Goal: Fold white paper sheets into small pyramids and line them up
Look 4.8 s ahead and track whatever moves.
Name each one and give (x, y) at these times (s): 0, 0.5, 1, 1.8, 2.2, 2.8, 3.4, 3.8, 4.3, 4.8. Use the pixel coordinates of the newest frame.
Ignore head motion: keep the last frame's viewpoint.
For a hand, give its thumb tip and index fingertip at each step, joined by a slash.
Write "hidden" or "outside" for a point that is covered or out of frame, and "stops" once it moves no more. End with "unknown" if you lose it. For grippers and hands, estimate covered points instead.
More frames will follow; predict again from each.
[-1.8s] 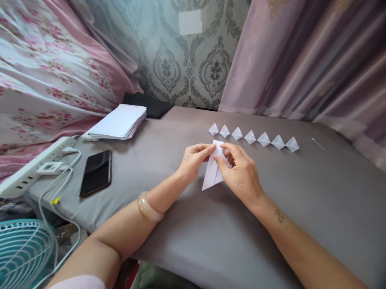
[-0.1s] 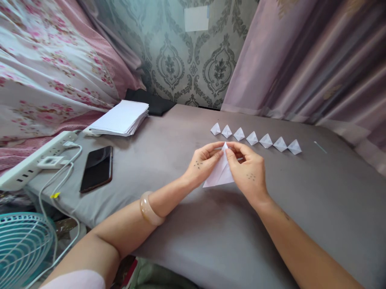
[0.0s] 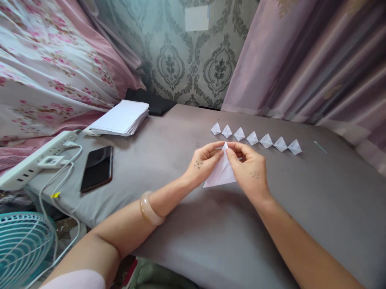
white folded paper: (221, 169) (225, 170) (221, 173) (219, 171) (220, 170) (218, 171) (213, 172) (213, 172) (220, 172) (215, 174)
left hand: (228, 152)/(228, 144) (228, 153)/(229, 144) (225, 147)/(225, 147) (223, 143)/(221, 145) (224, 148)/(222, 149) (221, 147)/(219, 149) (220, 146)/(218, 147) (222, 147)/(224, 147) (222, 147)/(221, 147) (221, 151)/(217, 153)
right hand: (228, 149)/(226, 145) (227, 148)/(226, 146) (224, 151)/(221, 153) (217, 153)/(220, 146) (219, 152)/(222, 145) (218, 155)/(218, 145) (223, 162)/(215, 142) (225, 165)/(216, 144) (228, 147)/(220, 149) (217, 152)/(216, 157)

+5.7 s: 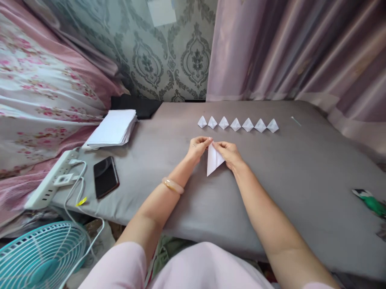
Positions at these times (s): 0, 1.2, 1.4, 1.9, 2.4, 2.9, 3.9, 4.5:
white folded paper: (213, 159) (212, 157) (218, 151) (221, 150) (218, 150) (210, 138) (208, 147) (204, 146)
left hand: (216, 138)/(212, 142) (208, 138)/(208, 141) (212, 139)/(212, 143) (218, 145)/(217, 147) (218, 153)/(218, 150) (207, 147)/(209, 144) (209, 146)/(212, 138) (204, 138)/(204, 137)
right hand: (211, 143)/(212, 146) (212, 143)/(213, 145) (219, 138)/(219, 140) (224, 136)/(222, 139) (220, 137)/(219, 138) (208, 146)/(216, 132) (218, 150)/(211, 136) (218, 152)/(210, 136)

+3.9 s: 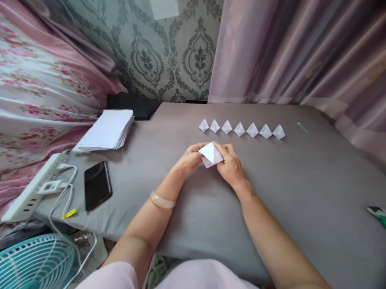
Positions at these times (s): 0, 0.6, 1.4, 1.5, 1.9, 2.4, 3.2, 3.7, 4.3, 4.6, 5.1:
white folded paper: (210, 155) (206, 153) (211, 159) (211, 159) (215, 158) (217, 161) (217, 159) (215, 159) (216, 159) stops
left hand: (212, 155)/(215, 145) (206, 145)/(206, 143) (212, 149)/(212, 148) (213, 149)/(212, 149) (209, 151)/(208, 155) (211, 156)/(207, 159) (211, 153)/(207, 159) (206, 158)/(205, 159) (206, 158)/(205, 159) (206, 159)/(212, 161) (214, 160)/(213, 163)
right hand: (221, 158)/(213, 143) (221, 160)/(213, 142) (216, 150)/(214, 152) (215, 151)/(215, 152) (220, 150)/(220, 152) (225, 155)/(223, 154) (220, 171)/(213, 168) (220, 171)/(212, 168) (221, 171)/(213, 170) (223, 173)/(214, 170) (231, 168)/(223, 164)

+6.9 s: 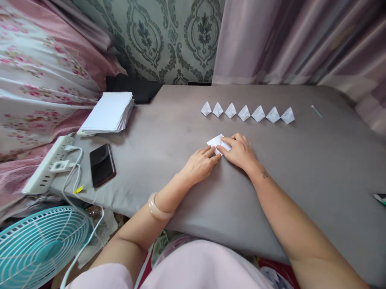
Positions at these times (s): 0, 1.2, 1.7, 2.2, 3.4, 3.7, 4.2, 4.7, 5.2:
white folded paper: (218, 144) (224, 145) (221, 144) (220, 144) (221, 145) (221, 145) (221, 147) (228, 146) (225, 135)
left hand: (216, 163)/(221, 157) (214, 150)/(221, 143) (220, 156)/(219, 145) (214, 148)/(214, 147) (209, 140)/(209, 140) (210, 140)/(211, 139) (212, 144)/(212, 144) (222, 144)/(221, 141) (220, 137)/(214, 136)
right hand: (219, 146)/(221, 138) (236, 140)/(231, 133) (234, 147)/(223, 144) (230, 155)/(223, 147) (230, 141)/(233, 146) (231, 142)/(233, 142) (231, 144)/(229, 143) (233, 142)/(236, 136) (233, 139)/(229, 136)

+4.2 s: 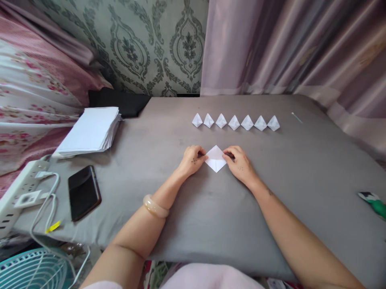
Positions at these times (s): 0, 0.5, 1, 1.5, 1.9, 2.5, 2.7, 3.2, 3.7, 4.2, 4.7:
white folded paper: (215, 159) (222, 159) (219, 148) (223, 151) (216, 158) stops
left hand: (206, 157)/(205, 157) (216, 158)/(215, 154) (214, 151)/(207, 150) (215, 155)/(211, 146) (209, 158)/(212, 157) (207, 158)/(205, 160) (206, 157)/(204, 159) (206, 157)/(202, 159) (205, 157)/(213, 153) (208, 157)/(215, 156) (211, 158)/(210, 155)
right hand: (225, 155)/(223, 154) (227, 155)/(229, 148) (228, 154)/(222, 149) (228, 156)/(223, 154) (223, 160)/(217, 158) (225, 160)/(225, 164) (225, 159)/(227, 163) (225, 159)/(228, 164) (228, 161)/(228, 160) (221, 160)/(219, 162) (220, 160)/(219, 156)

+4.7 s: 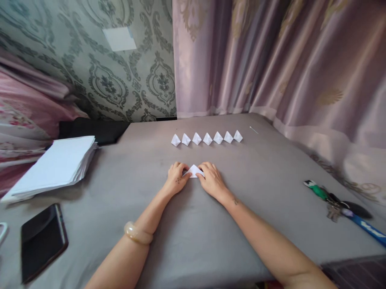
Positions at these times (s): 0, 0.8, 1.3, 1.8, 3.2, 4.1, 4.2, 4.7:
white folded paper: (194, 171) (195, 179) (194, 182) (193, 168) (191, 162) (195, 165) (198, 167) (197, 172)
left hand: (190, 173)/(189, 170) (192, 178)/(193, 170) (195, 180)/(195, 172) (190, 168)/(186, 167) (190, 165)/(190, 167) (193, 169)/(195, 168) (195, 170)/(196, 169) (194, 170)/(200, 170)
right hand: (198, 173)/(197, 170) (197, 179)/(196, 175) (196, 179)/(195, 178) (200, 165)/(198, 164) (200, 168)/(199, 160) (198, 169)/(197, 167) (199, 168)/(199, 167) (200, 168)/(196, 176)

